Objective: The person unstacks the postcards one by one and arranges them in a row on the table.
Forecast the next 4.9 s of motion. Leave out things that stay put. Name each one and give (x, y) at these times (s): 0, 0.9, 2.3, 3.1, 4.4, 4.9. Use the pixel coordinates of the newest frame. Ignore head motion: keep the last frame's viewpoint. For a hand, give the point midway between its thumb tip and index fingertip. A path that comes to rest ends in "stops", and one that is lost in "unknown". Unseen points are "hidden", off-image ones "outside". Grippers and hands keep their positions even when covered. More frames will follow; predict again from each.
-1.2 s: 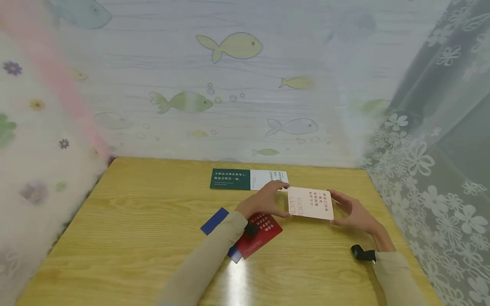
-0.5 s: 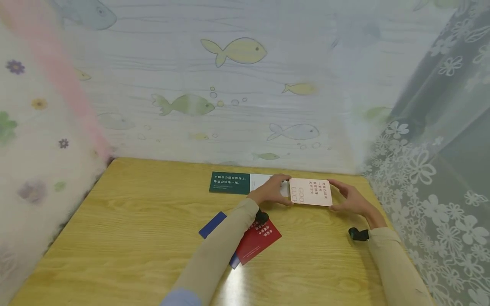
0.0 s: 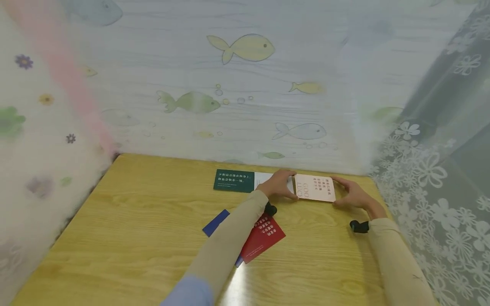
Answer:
red postcard: (260, 238) (260, 238) (260, 238) (258, 237) (244, 254) (243, 256)
left hand: (295, 185) (294, 183) (279, 201) (252, 236) (225, 265) (224, 266)
right hand: (328, 190) (326, 188) (300, 208) (270, 228) (256, 253) (257, 255)

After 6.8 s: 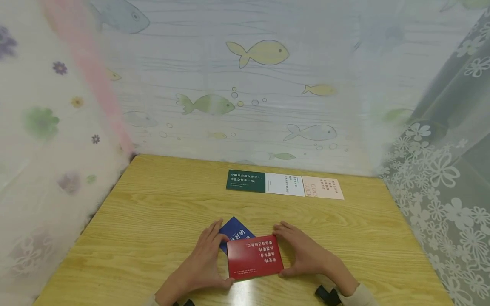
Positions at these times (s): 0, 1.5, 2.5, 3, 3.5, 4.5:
red postcard: (254, 258) (243, 238) (230, 224) (223, 215) (215, 205) (208, 180)
left hand: (230, 261) (214, 240) (203, 226) (197, 219) (192, 207) (188, 180)
right hand: (272, 253) (267, 235) (252, 221) (244, 214) (235, 205) (225, 179)

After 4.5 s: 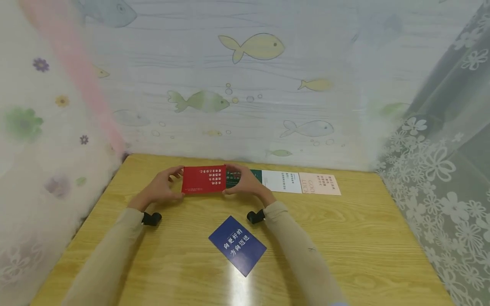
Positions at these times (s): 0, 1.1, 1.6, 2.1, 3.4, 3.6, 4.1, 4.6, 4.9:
blue postcard: (237, 245) (237, 245) (237, 245) (237, 245) (238, 247) (237, 248) (241, 255) stops
left hand: (183, 180) (184, 174) (184, 174) (184, 174) (221, 233) (221, 241) (223, 263) (221, 260) (218, 255)
right hand: (221, 178) (219, 175) (220, 176) (219, 176) (239, 251) (240, 265) (247, 268) (256, 265) (265, 259)

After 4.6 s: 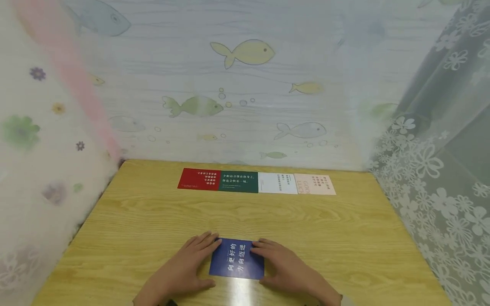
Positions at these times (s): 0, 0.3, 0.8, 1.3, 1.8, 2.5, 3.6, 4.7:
blue postcard: (237, 258) (238, 259) (238, 260) (238, 257) (237, 257) (236, 257) (223, 245) (196, 228)
left hand: (218, 262) (215, 257) (214, 259) (216, 255) (213, 253) (211, 255) (194, 246) (169, 232)
right hand: (252, 265) (261, 260) (260, 259) (258, 259) (258, 259) (259, 257) (248, 241) (221, 223)

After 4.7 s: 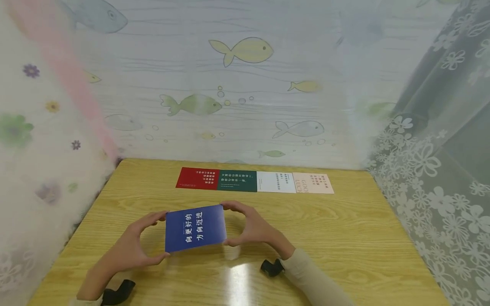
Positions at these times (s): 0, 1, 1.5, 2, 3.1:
blue postcard: (195, 228) (174, 213) (166, 204) (158, 192) (157, 174)
left hand: (168, 232) (149, 218) (143, 207) (137, 193) (136, 175)
right hand: (220, 223) (197, 210) (188, 202) (179, 191) (173, 175)

